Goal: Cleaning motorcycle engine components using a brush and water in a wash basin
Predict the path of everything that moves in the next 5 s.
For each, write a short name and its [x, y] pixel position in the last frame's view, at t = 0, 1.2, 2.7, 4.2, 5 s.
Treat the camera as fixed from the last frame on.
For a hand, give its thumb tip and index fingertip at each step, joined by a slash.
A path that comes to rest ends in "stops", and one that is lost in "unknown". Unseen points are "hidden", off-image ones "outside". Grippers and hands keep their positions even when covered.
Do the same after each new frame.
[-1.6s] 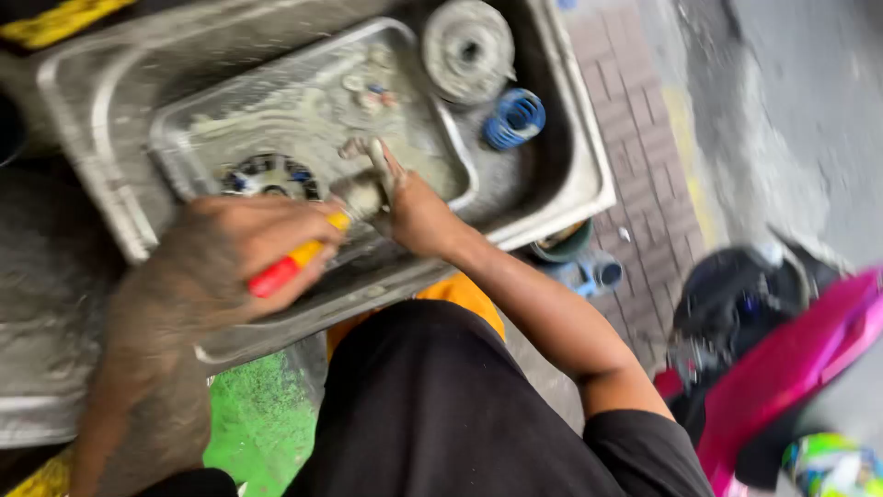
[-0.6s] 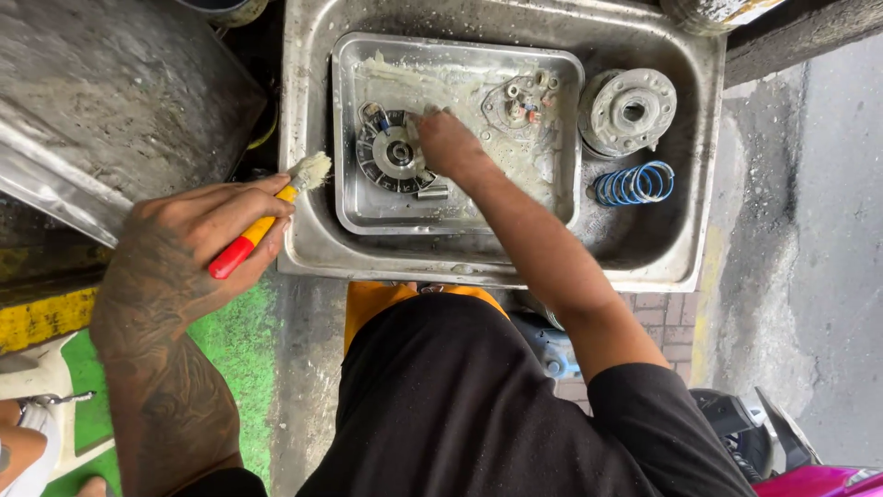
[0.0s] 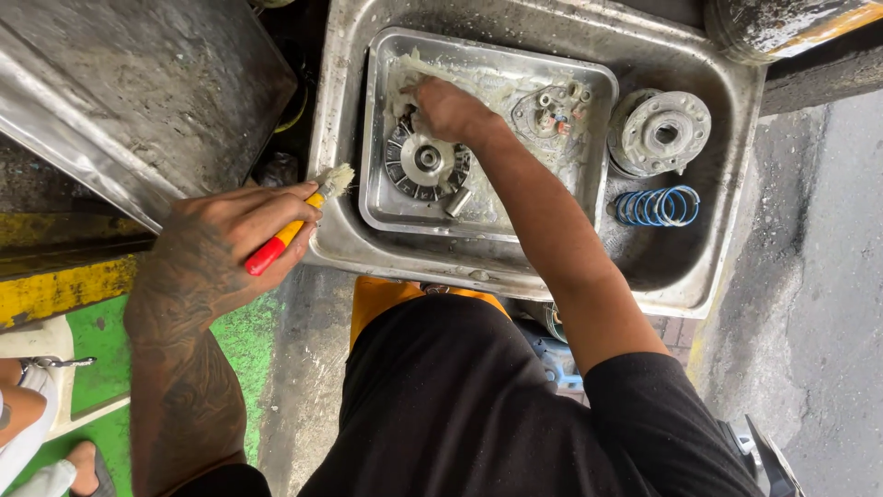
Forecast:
brush with red and yellow handle: [299, 221] [559, 174] [522, 187] [523, 171] [509, 182]
small beige roller weight: [406, 108] [591, 170] [605, 162] [604, 155] [587, 172]
left hand: [303, 225]/[309, 219] [536, 188]/[551, 182] [521, 206]/[530, 195] [520, 184]/[513, 185] [509, 197]/[508, 189]
right hand: [424, 120]/[420, 117] [585, 174]/[564, 160] [557, 181]/[594, 158] [563, 167]/[572, 145] [548, 181]/[565, 155]

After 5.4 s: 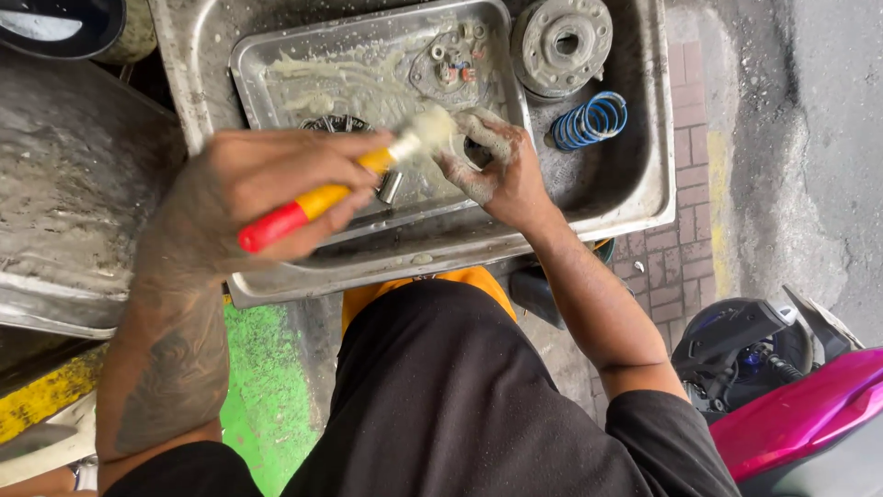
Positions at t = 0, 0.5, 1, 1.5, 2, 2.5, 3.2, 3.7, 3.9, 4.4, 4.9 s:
brush with red and yellow handle: [350, 177] [339, 152] [367, 172] [312, 190] [374, 173] [392, 155] [371, 184] [207, 220] [203, 228] [285, 165] [360, 126]
round finned metal pulley plate: [338, 128] [338, 128] [338, 128] [338, 128] [338, 128] [338, 128] [338, 128] [338, 128] [338, 128] [364, 99] [490, 87]
small beige roller weight: [448, 141] [457, 144] [453, 145] [464, 74] hidden hidden hidden hidden hidden hidden hidden
small blue roller weight: hidden hidden hidden hidden hidden hidden [403, 147] [466, 68] [462, 65] hidden hidden
left hand: [367, 193]/[359, 183] [355, 167]/[349, 155] [381, 187]/[373, 174] [324, 197]/[322, 197] [364, 171]/[379, 160] [366, 157]/[389, 144] [368, 189]/[369, 164] [204, 220]/[204, 232] [210, 227]/[201, 233] [306, 166]/[301, 165] [364, 144]/[376, 152]
right hand: [436, 157]/[433, 125] [441, 158]/[443, 135] [443, 165]/[442, 144] [465, 81]/[460, 78] [417, 142]/[378, 113] [431, 91]/[408, 87] [402, 130]/[380, 135] [464, 33]/[482, 27] [361, 126]/[358, 74] [413, 98]/[420, 75] [526, 93]/[515, 78]

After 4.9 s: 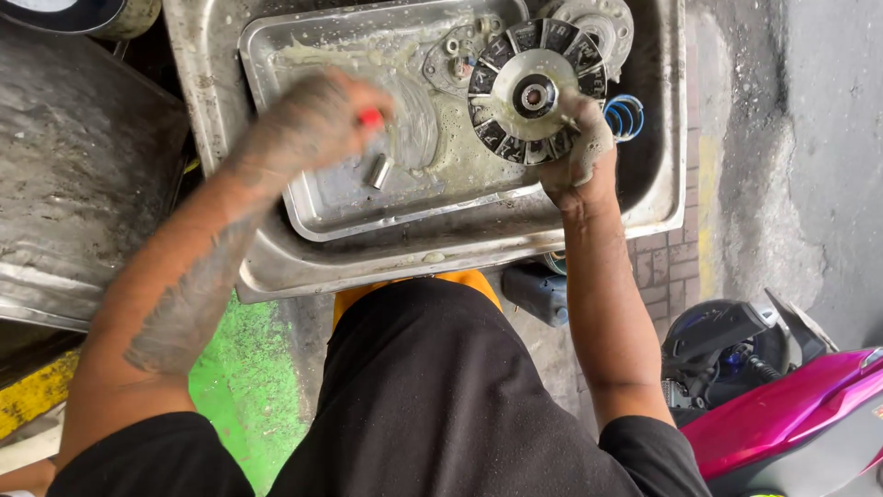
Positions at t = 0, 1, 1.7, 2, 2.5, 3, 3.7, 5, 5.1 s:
brush with red and yellow handle: [375, 120] [418, 114] [427, 125] [403, 97] [402, 113] [425, 152] [408, 188] [430, 131] [421, 111]
round finned metal pulley plate: [535, 94] [445, 115] [474, 101] [483, 105] [491, 99] [495, 91] [489, 78] [433, 82] [438, 94]
left hand: [379, 139]/[390, 147] [434, 143]/[427, 138] [416, 141]/[418, 142] [405, 129]/[408, 130] [415, 133]/[413, 130] [426, 165]/[423, 161] [417, 195]/[411, 194] [437, 147]/[442, 140] [433, 134]/[435, 122]
right hand: [553, 96]/[538, 79] [504, 59]/[448, 54] [490, 120]/[487, 116] [502, 121]/[497, 121] [514, 93]/[494, 80] [546, 65]/[515, 49] [557, 63]/[514, 23] [494, 80]/[483, 86] [504, 60]/[438, 66]

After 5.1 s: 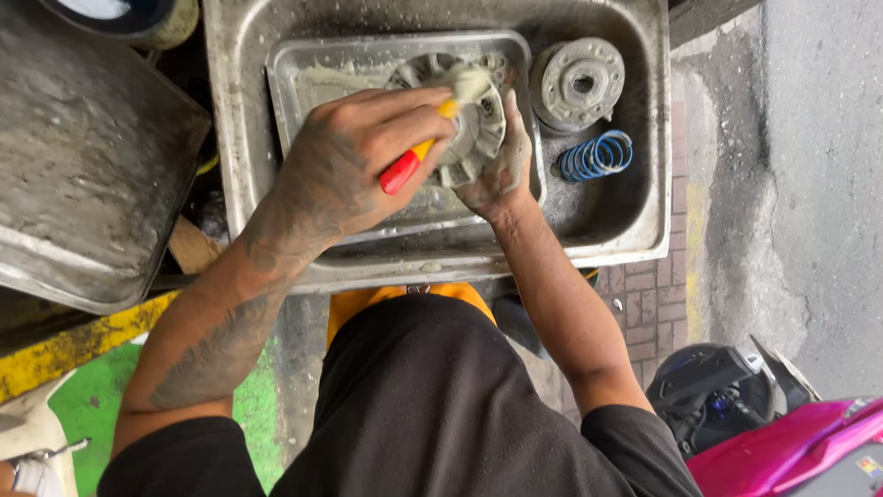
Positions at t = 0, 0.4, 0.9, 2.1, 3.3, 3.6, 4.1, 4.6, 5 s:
brush with red and yellow handle: [435, 127] [459, 147] [434, 128] [439, 147] [454, 207] [457, 210] [461, 186] [456, 153] [468, 148]
round finned metal pulley plate: [448, 119] [448, 128] [469, 128] [508, 128] [533, 104] [525, 93] [462, 100] [458, 117] [451, 131]
left hand: [443, 149]/[446, 138] [456, 170]/[465, 162] [433, 147]/[440, 146] [437, 168]/[448, 163] [462, 202]/[475, 203] [465, 207]/[472, 209] [455, 182]/[462, 182] [456, 161]/[466, 150] [458, 168]/[461, 167]
right hand: [508, 96]/[449, 97] [512, 108]/[461, 117] [534, 72]/[477, 77] [575, 63]/[540, 78] [610, 98]/[579, 86] [590, 103]/[562, 103] [532, 82]/[504, 88] [549, 91]/[503, 88] [467, 168]/[478, 169]

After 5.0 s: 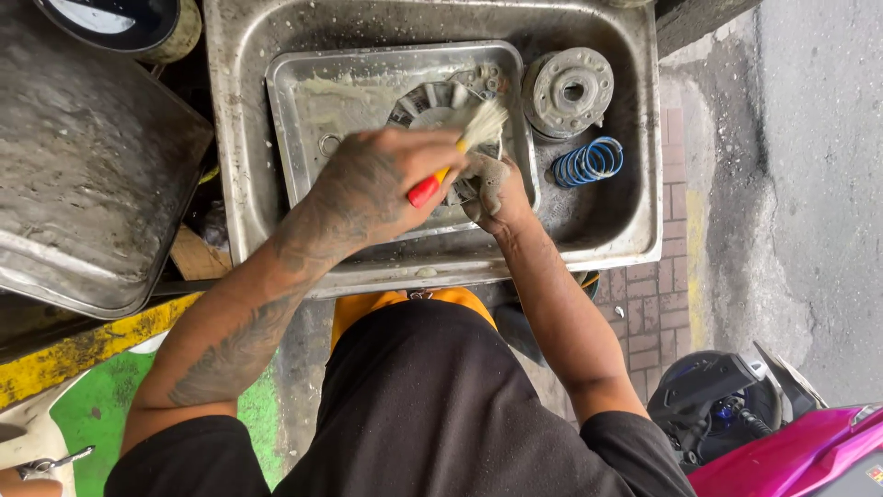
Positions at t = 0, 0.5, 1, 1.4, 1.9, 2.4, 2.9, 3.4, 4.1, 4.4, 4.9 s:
brush with red and yellow handle: [457, 152] [417, 140] [329, 103] [312, 101] [458, 139] [443, 193] [423, 137] [424, 119] [448, 148] [450, 148] [418, 147]
round finned metal pulley plate: [444, 135] [437, 140] [437, 145] [455, 138] [472, 158] [472, 133] [478, 110] [483, 106] [445, 109] [438, 114] [475, 114]
left hand: [447, 171]/[450, 170] [406, 158]/[412, 162] [344, 113]/[354, 109] [324, 102]/[328, 88] [453, 165]/[463, 158] [447, 204]/[455, 198] [430, 157]/[429, 159] [448, 142]/[451, 125] [452, 146]/[453, 129] [453, 156]/[454, 137] [422, 154]/[423, 140]
right hand: [460, 172]/[472, 173] [450, 170]/[457, 165] [461, 150]/[478, 161] [478, 128]/[489, 106] [535, 110]/[481, 97] [548, 91]/[487, 85] [509, 95]/[501, 91] [507, 112]/[503, 95] [461, 158]/[458, 136] [463, 164]/[464, 140] [484, 131]/[490, 127]

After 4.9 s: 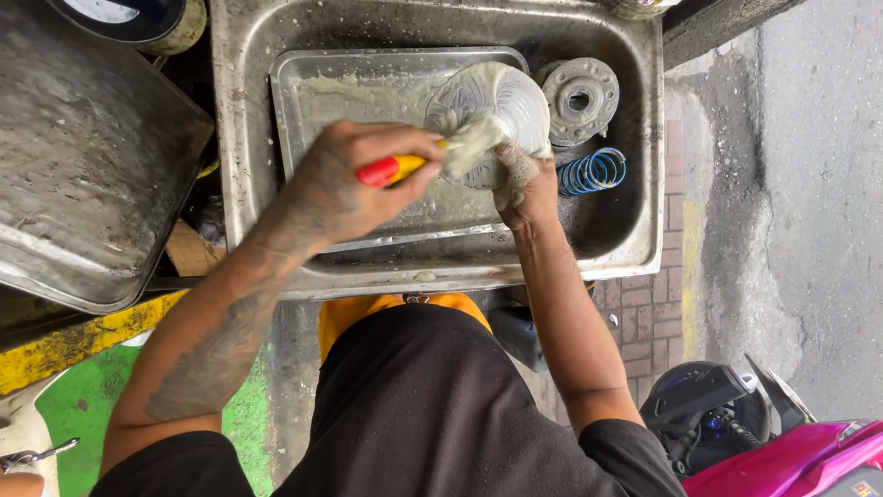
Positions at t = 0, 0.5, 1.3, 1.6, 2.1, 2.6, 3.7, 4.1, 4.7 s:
brush with red and yellow handle: [428, 155] [378, 145] [226, 194] [255, 185] [304, 164] [465, 174] [396, 129] [454, 171] [450, 169]
round finned metal pulley plate: [487, 124] [451, 123] [353, 127] [353, 127] [353, 127] [441, 187] [366, 153] [367, 118] [367, 118]
shiny metal sleeve: hidden hidden hidden hidden hidden hidden hidden [510, 174] [489, 175]
left hand: [432, 162]/[433, 148] [387, 155]/[386, 148] [246, 197]/[243, 184] [272, 193]/[274, 180] [315, 171]/[321, 160] [462, 176]/[470, 180] [396, 128]/[408, 126] [446, 188]/[450, 194] [442, 183]/[451, 179]
right hand: [492, 140]/[498, 135] [488, 100]/[479, 86] [369, 147]/[326, 133] [369, 185]/[337, 177] [367, 217]/[336, 206] [399, 242]/[395, 242] [432, 171]/[411, 141] [497, 152]/[478, 152] [488, 130]/[470, 141]

